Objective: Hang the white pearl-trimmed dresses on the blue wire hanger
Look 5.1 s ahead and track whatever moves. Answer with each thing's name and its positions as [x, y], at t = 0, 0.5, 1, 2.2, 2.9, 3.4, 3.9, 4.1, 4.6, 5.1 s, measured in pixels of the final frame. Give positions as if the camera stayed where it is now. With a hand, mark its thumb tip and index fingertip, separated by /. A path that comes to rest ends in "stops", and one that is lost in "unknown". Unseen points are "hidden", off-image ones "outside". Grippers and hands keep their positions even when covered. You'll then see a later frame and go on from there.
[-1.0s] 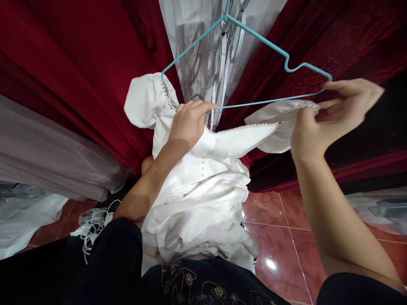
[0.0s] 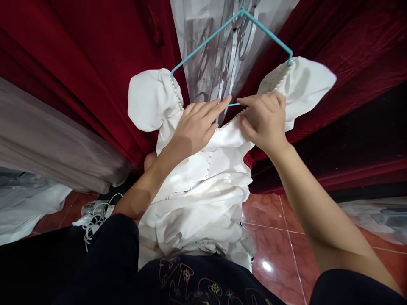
white pearl-trimmed dress: [203, 180] [198, 173] [201, 176] [204, 179] [201, 186] [196, 180] [193, 177] [194, 176] [202, 181] [208, 181]
blue wire hanger: [237, 64] [229, 63] [228, 61] [226, 63] [243, 62] [241, 62] [242, 65] [244, 64] [242, 64] [237, 66]
left hand: [213, 123]/[229, 104] [155, 84]/[169, 65] [145, 124]/[153, 117] [178, 109]/[194, 107] [190, 118]/[203, 112] [140, 89]/[132, 91] unknown
right hand: [240, 118]/[235, 104] [237, 115]/[228, 98] [237, 118]/[228, 100] [318, 82]/[319, 70] [257, 107]/[247, 104] [253, 112]/[243, 107] [253, 110]/[243, 106] [253, 111]/[242, 106] [250, 110]/[243, 107] [323, 121]/[333, 118]

